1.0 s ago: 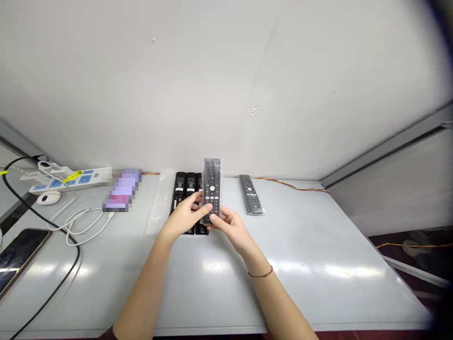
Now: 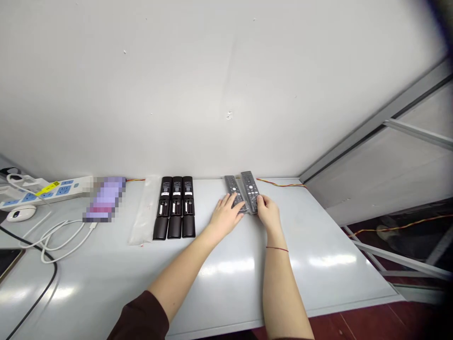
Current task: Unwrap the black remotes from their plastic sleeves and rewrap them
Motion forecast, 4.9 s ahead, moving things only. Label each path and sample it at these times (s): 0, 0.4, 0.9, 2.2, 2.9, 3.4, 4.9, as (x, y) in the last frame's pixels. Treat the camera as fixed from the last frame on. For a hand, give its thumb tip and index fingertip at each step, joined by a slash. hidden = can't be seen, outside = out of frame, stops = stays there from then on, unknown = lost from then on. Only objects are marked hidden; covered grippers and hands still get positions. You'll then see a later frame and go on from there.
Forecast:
black remote: (188, 195) (188, 195) (188, 195) (198, 194) (173, 200) (175, 204) (185, 202)
black battery cover: (188, 226) (188, 226) (188, 226) (205, 238) (172, 219) (174, 223) hidden
left hand: (243, 215)/(244, 203) (240, 212)/(244, 203) (203, 195)/(207, 192) (201, 201)/(199, 194) (166, 193)/(186, 195) (170, 196)/(182, 193) (176, 201)/(171, 196)
right hand: (259, 195)/(253, 198) (254, 195)/(249, 195) (230, 197)/(227, 194) (205, 244)/(204, 230) (174, 230)/(171, 213) (174, 237)/(175, 208) (207, 201)/(202, 193)

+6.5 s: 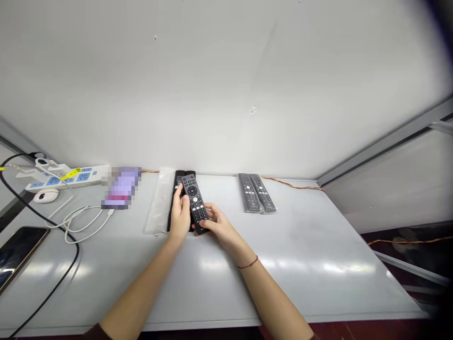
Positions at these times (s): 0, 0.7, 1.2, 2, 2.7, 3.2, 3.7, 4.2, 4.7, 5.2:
black remote: (195, 203) (213, 208) (211, 210) (211, 231) (211, 229) (209, 231) (201, 225) (197, 225) (187, 207) (185, 204)
clear plastic sleeve: hidden (161, 200) (158, 200) (167, 195) (168, 194) (171, 196) (188, 196) (187, 202) (184, 202) (187, 211)
left hand: (188, 194)/(182, 184) (160, 194)/(156, 191) (156, 197)/(153, 201) (165, 191)/(169, 184) (167, 191)/(172, 184) (170, 191)/(174, 184) (188, 193)/(195, 190) (188, 192)/(188, 189) (183, 192)/(189, 193) (176, 190)/(190, 189)
right hand: (199, 223)/(201, 209) (205, 214)/(209, 211) (203, 219)/(208, 215) (218, 248)/(211, 237) (215, 243)/(211, 233) (211, 245)/(208, 237) (204, 215)/(201, 213) (202, 218)/(197, 219) (193, 236)/(196, 206) (193, 234)/(190, 225)

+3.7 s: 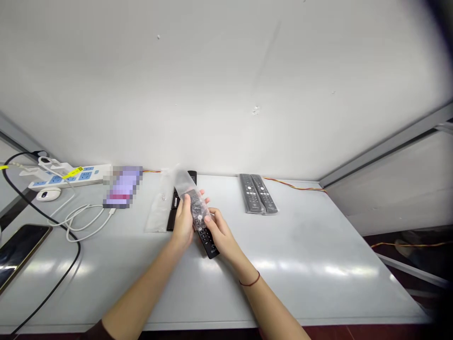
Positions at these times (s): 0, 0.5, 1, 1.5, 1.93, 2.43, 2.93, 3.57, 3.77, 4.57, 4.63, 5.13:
black remote: (202, 225) (198, 225) (188, 207) (186, 204) (187, 200) (182, 196) (189, 201) (201, 198) (205, 200) (212, 201) (214, 199) (219, 196)
clear plastic sleeve: (189, 195) (188, 202) (185, 201) (189, 211) (191, 211) (189, 206) (192, 208) (201, 200) (205, 201) (212, 201) (215, 199) (219, 196)
left hand: (189, 192)/(196, 190) (189, 192)/(189, 189) (184, 192)/(191, 193) (177, 190)/(191, 189) (183, 192)/(194, 192) (184, 190)/(181, 186) (193, 194)/(190, 183) (207, 191)/(204, 189) (211, 192)/(208, 192) (214, 201)/(214, 196) (215, 203)/(217, 200) (217, 209)/(218, 205)
right hand: (205, 215)/(202, 213) (203, 218)/(198, 219) (193, 236)/(197, 206) (194, 234)/(191, 225) (194, 231)/(193, 227) (211, 219)/(202, 217) (203, 242)/(193, 237) (204, 237)/(192, 232) unknown

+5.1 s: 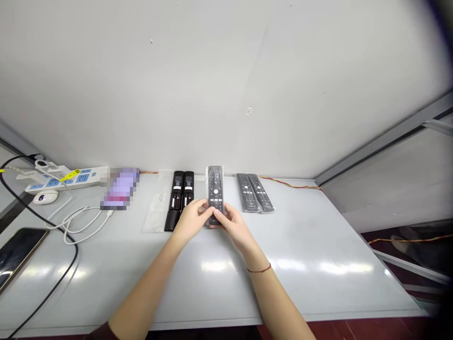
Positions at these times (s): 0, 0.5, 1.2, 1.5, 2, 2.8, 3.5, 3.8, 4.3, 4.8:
black remote in clear plastic sleeve: (260, 193) (286, 191) (276, 191) (272, 191) stops
black remote: (215, 195) (261, 192) (259, 191) (262, 191) (260, 193) hidden hidden hidden hidden hidden
black remote: (188, 191) (188, 191) (188, 191) (188, 191) (189, 191) (199, 194) (192, 192) (192, 193) (198, 197) (198, 196)
black battery cover: (185, 222) (185, 222) (185, 222) (185, 222) (185, 223) (189, 230) (205, 211) (193, 212) (197, 216) (199, 212)
clear plastic sleeve: (215, 195) (286, 191) (276, 191) (272, 191) stops
left hand: (213, 208)/(215, 204) (250, 213)/(250, 201) (266, 212)/(268, 201) (254, 206)/(254, 194) (188, 189)/(185, 192) (202, 201)/(202, 183) (197, 190)/(195, 184) (187, 187)/(199, 188) (194, 191)/(200, 188) (196, 192)/(198, 189)
right hand: (214, 210)/(210, 204) (288, 200)/(286, 202) unknown

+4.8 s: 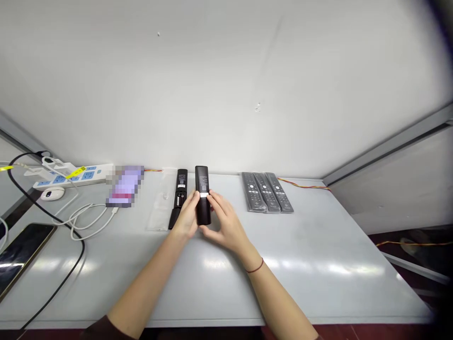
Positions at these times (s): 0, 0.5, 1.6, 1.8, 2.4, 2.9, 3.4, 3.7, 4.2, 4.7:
black remote: (203, 195) (201, 204) (213, 198) (211, 197) (203, 198) (211, 207) (212, 210) (213, 211) (205, 225) (208, 222)
clear plastic sleeve: (162, 200) (162, 200) (162, 200) (162, 200) (162, 200) (162, 200) (162, 199) (161, 197) (154, 187) (155, 189)
left hand: (201, 191)/(203, 188) (194, 188)/(194, 191) (217, 205)/(207, 186) (213, 203)/(202, 184) unknown
right hand: (201, 226)/(207, 195) (214, 209)/(211, 203) (229, 190)/(220, 193) (229, 192)/(223, 193) (208, 214)/(212, 208) (206, 219)/(205, 208) (207, 219)/(209, 213) (208, 220)/(210, 213) (206, 240)/(205, 228) (209, 236)/(207, 224)

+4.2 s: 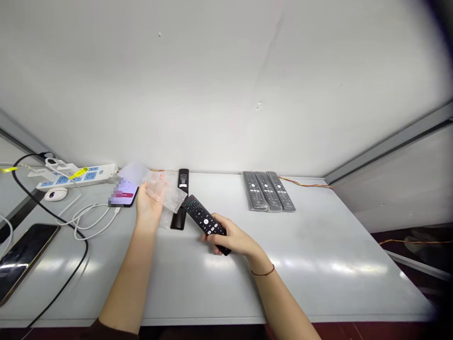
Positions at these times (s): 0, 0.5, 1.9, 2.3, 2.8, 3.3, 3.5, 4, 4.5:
black remote: (207, 224) (210, 221) (211, 221) (203, 226) (205, 216) (193, 216) (195, 206) (197, 197) (197, 195)
clear plastic sleeve: (156, 187) (157, 188) (159, 188) (163, 189) (196, 191) (188, 200) (192, 201) (200, 207) (201, 207)
left hand: (149, 182)/(151, 177) (151, 185)/(154, 174) (164, 185)/(152, 182) (169, 183)/(155, 178) (187, 191)/(205, 190) (186, 186)/(190, 184) (191, 188)/(196, 188) (193, 189)/(205, 191) (192, 190)/(206, 194)
right hand: (209, 239)/(207, 227) (211, 235)/(209, 223) (211, 235)/(209, 222) (205, 240)/(204, 232) (211, 213)/(211, 213) (199, 254)/(195, 213) (196, 236)/(202, 209) (203, 228)/(198, 220) (203, 226)/(197, 220)

